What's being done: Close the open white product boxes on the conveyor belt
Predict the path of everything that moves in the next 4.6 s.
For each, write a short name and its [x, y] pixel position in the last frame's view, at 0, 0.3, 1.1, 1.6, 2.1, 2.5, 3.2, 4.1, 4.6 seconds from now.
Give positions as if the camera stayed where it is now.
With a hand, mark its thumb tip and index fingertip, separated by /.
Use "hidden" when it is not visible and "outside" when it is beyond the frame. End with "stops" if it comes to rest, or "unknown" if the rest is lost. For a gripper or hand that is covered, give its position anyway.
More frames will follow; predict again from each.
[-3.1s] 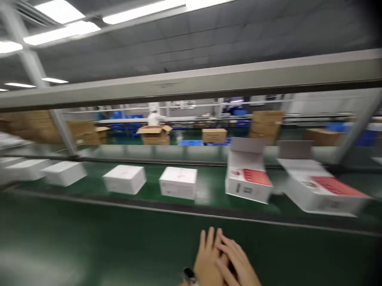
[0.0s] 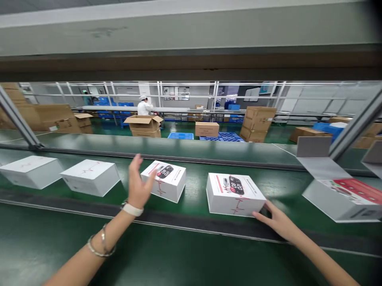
white product box: [165, 180] [164, 181] [185, 184] [187, 188] [176, 194] [227, 200] hidden hidden hidden
white product box: [235, 195] [234, 195] [228, 192] [237, 193] [261, 193] [295, 193] stops
white product box: [345, 198] [345, 198] [345, 198] [345, 198] [345, 198] [345, 198] [351, 192] [334, 194] [351, 199]
left hand: [162, 175]/[149, 159] [152, 179]/[153, 176] [180, 170]/[169, 174] [184, 194]/[195, 167] [170, 203]/[181, 171] [299, 232]/[300, 213] [343, 136]/[339, 147] [336, 208]/[314, 197] [308, 184]/[301, 196]
right hand: [253, 210]/[254, 192] [248, 205]/[246, 200] [236, 176]/[244, 193] [241, 204]/[224, 171] [258, 200]/[245, 174] [362, 246]/[359, 226] outside [368, 207]/[365, 211] [336, 186]/[345, 200]

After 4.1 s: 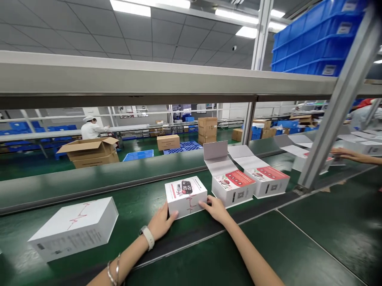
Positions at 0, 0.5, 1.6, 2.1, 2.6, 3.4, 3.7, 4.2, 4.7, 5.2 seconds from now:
white product box: [186, 196] [158, 207] [117, 217] stops
white product box: [233, 187] [233, 187] [213, 196] [196, 199] [181, 197] [83, 219] stops
white product box: [267, 180] [267, 180] [267, 180] [267, 180] [267, 180] [212, 195] [216, 195] [203, 197] [198, 199] [192, 199]
left hand: [176, 212]/[174, 204] [145, 199]/[138, 214] [206, 197]/[206, 176] unknown
right hand: [200, 201]/[203, 205] [174, 191]/[182, 202] [243, 199]/[237, 205] [219, 207]/[218, 206] [202, 195]/[200, 194] [262, 192]/[255, 189] [263, 191]/[253, 191] [253, 190]/[245, 191] [218, 192]/[206, 190] [207, 194]/[203, 187]

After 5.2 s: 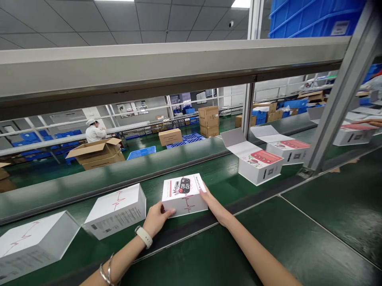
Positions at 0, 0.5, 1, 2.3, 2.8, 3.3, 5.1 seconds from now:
white product box: [185, 195] [169, 199] [154, 210] outside stops
white product box: [260, 166] [260, 166] [260, 166] [260, 166] [260, 166] [260, 166] [161, 204]
left hand: [174, 209]/[172, 206] [159, 194]/[151, 209] [143, 198]/[140, 214] unknown
right hand: [203, 187]/[199, 180] [184, 179]/[189, 188] [181, 185]/[170, 191] unknown

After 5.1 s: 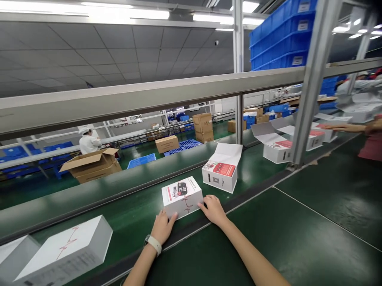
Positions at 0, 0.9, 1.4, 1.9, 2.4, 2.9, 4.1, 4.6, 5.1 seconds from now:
white product box: [182, 197] [147, 208] stops
white product box: [221, 173] [200, 181] [204, 178] [205, 175] [203, 175] [187, 186] [97, 254] stops
left hand: [177, 215]/[174, 211] [137, 197]/[137, 198] [170, 165]/[171, 167] [176, 148]/[183, 154] [199, 193]/[200, 179] [183, 205]/[180, 202] [144, 232]/[127, 220] outside/[196, 249] [197, 276]/[193, 246]
right hand: [199, 203]/[201, 206] [213, 181]/[223, 175] [222, 171]/[222, 169] [225, 167]/[216, 174] [222, 167]/[213, 177] [201, 193]/[198, 188] [182, 220]/[184, 209] [178, 250]/[183, 231] [178, 255]/[178, 236]

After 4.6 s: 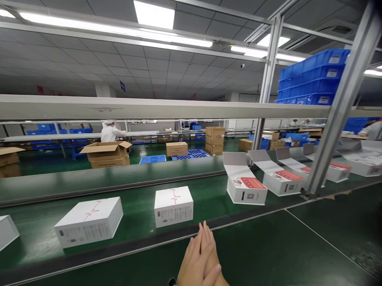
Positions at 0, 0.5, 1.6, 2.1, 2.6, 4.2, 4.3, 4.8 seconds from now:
white product box: [246, 188] [246, 188] [234, 183] [236, 188] [218, 192] [169, 203] [165, 205] [158, 198]
left hand: [218, 266]/[215, 238] [215, 259]/[211, 237] [202, 153]/[211, 159] [217, 199]/[222, 189] [204, 204]/[200, 200] [160, 199]/[155, 209] [157, 195]/[151, 205] [159, 178]/[154, 174]
right hand: [194, 239]/[197, 226] [192, 244]/[192, 229] [238, 197]/[246, 193] [255, 198]/[249, 195] [221, 203]/[223, 199] [185, 198]/[190, 206] [179, 193]/[185, 199] [200, 174]/[199, 176]

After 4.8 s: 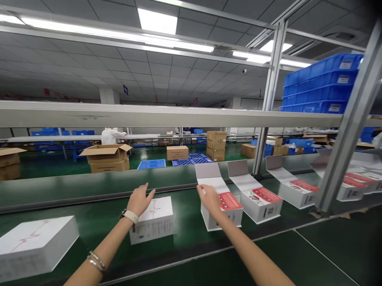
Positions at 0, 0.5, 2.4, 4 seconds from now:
white product box: [223, 209] [215, 202] [144, 208] [144, 208]
white product box: [261, 203] [261, 203] [200, 208] [196, 214]
left hand: [155, 190]/[149, 184] [192, 164]/[200, 172] [183, 169]/[186, 178] [187, 220]/[182, 220]
right hand: [200, 185]/[198, 187] [222, 164]/[213, 170] unknown

